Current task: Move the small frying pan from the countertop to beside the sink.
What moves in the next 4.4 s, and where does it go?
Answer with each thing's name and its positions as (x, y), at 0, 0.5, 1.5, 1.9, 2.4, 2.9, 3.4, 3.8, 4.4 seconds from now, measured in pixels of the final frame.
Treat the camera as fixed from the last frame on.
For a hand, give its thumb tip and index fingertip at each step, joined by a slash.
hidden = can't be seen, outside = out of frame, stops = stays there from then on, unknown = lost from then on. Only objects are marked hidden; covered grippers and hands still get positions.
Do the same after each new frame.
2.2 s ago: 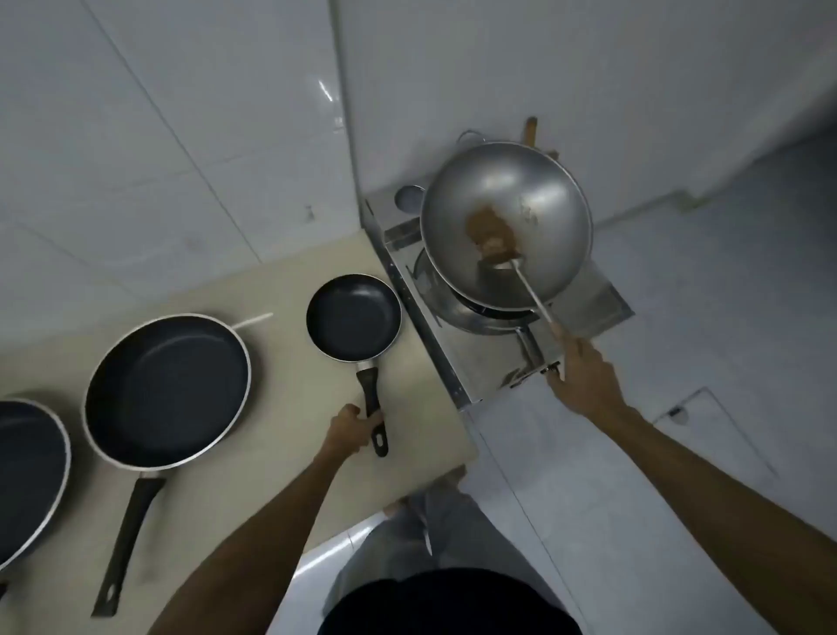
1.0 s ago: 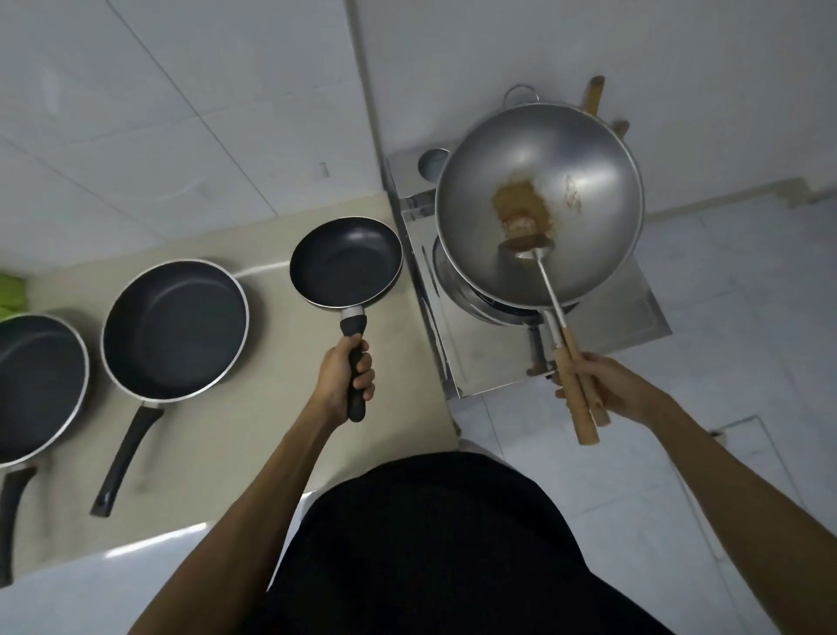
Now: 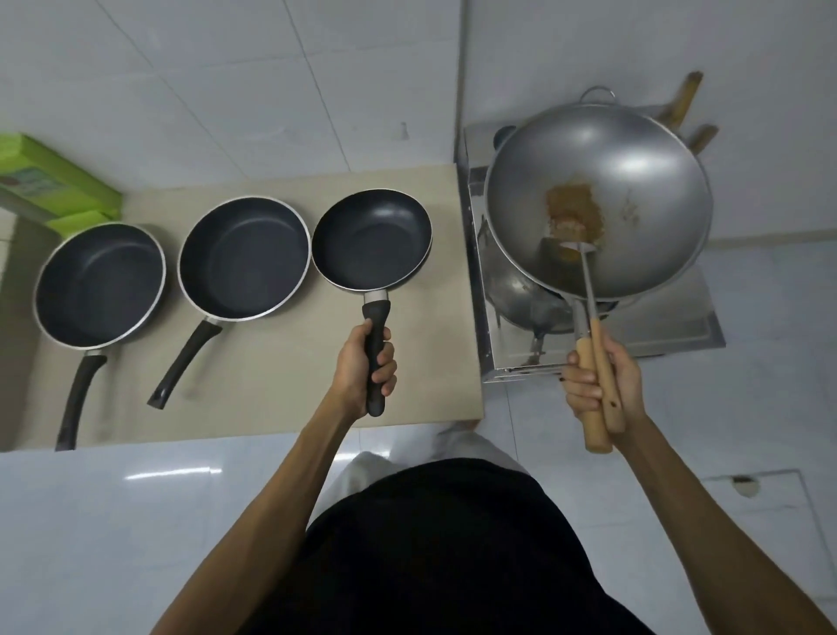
small black frying pan: (373, 245) (103, 353) outside outside outside outside outside outside outside
steel wok with spatula: (599, 203) (410, 250) outside outside outside outside outside outside outside
left hand: (373, 325)/(388, 340) (131, 445)/(144, 466) outside outside outside outside outside outside outside
right hand: (595, 336)/(575, 363) (418, 419)/(381, 465) outside outside outside outside outside outside outside

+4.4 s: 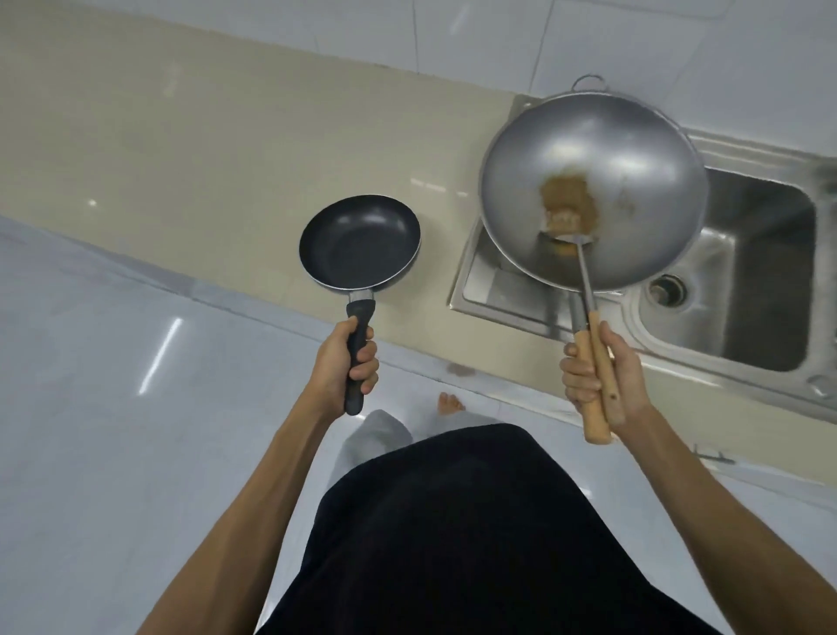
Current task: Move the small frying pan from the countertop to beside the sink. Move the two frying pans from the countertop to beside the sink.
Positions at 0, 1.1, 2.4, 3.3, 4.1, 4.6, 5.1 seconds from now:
small black frying pan: (360, 247) (380, 126) (379, 134) hidden hidden hidden hidden
steel wok with spatula: (594, 192) (586, 174) (572, 176) stops
left hand: (358, 323)/(370, 340) (368, 201)/(369, 214) (436, 220)/(433, 194) outside outside outside outside
right hand: (595, 325)/(574, 355) (513, 312)/(516, 321) (580, 342)/(615, 359) outside outside outside outside

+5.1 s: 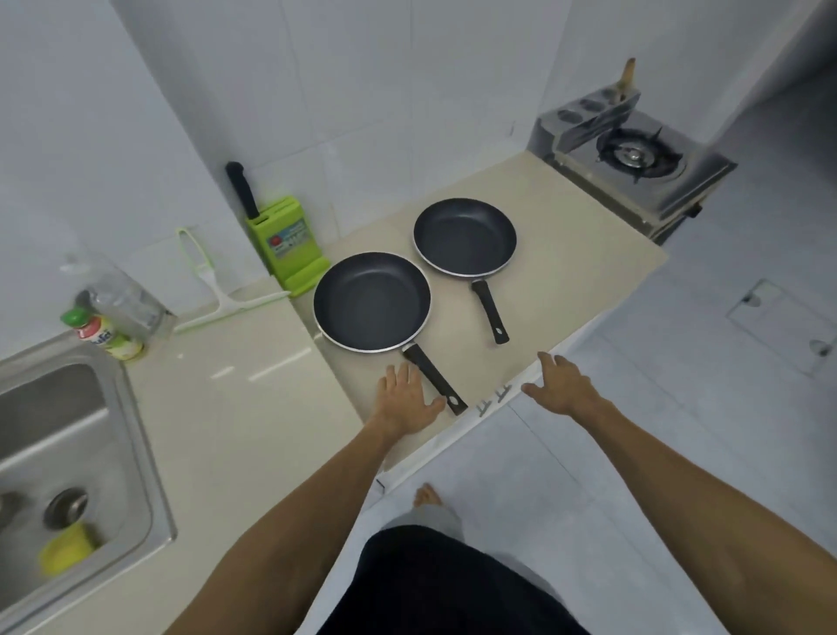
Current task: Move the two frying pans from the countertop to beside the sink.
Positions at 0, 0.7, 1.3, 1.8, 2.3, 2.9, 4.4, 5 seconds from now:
large black frying pan with silver rim: (373, 304) (373, 304) (372, 296) (374, 288) (376, 294) (224, 427) hidden hidden
large black frying pan with silver rim: (466, 240) (466, 240) (468, 238) (470, 231) (490, 223) (419, 262) outside outside
left hand: (442, 396)/(411, 366) (451, 371)/(431, 375) (427, 342)/(445, 352) (427, 329)/(447, 336) (438, 351)/(458, 362) (347, 558)/(380, 562) unknown
right hand: (523, 384)/(546, 357) (497, 326)/(510, 312) (480, 294)/(481, 304) (495, 276)/(497, 291) (526, 275)/(528, 290) (481, 359)/(489, 386) outside outside

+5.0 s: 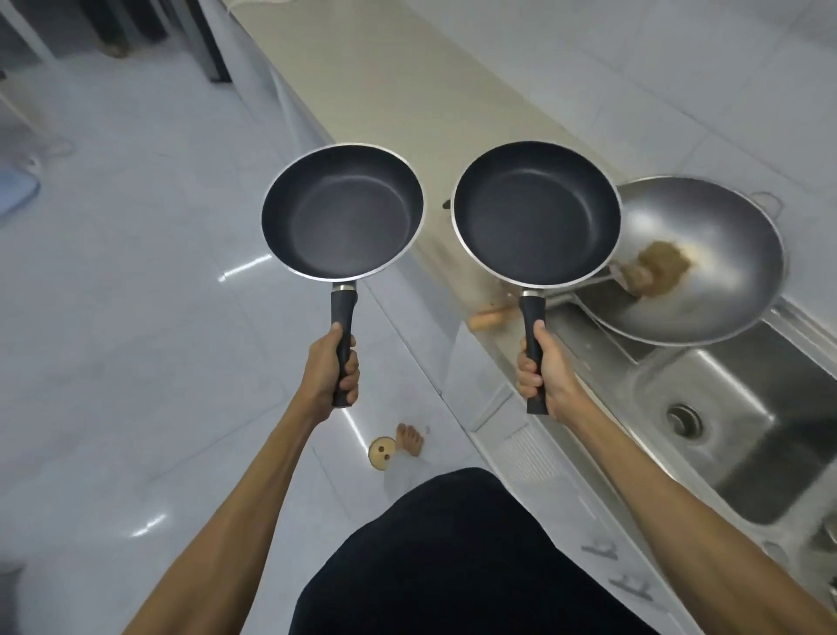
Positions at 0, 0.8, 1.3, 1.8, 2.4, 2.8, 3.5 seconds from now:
large black frying pan with silver rim: (344, 216) (292, 60) (346, 33) (377, 20) (392, 15) (397, 17) (405, 31)
large black frying pan with silver rim: (536, 219) (408, 100) (426, 92) (452, 79) (459, 68) (462, 73) (464, 75)
left hand: (339, 326)/(354, 351) (265, 125)/(265, 142) (305, 81)/(299, 92) (333, 61)/(325, 71) (348, 51)/(340, 60) (352, 51)/(346, 61) (360, 68)/(355, 84)
right hand: (535, 324)/(528, 356) (393, 169)/(380, 180) (393, 148)/(375, 156) (415, 130)/(398, 135) (422, 117)/(405, 120) (421, 122)/(402, 122) (420, 120)/(403, 129)

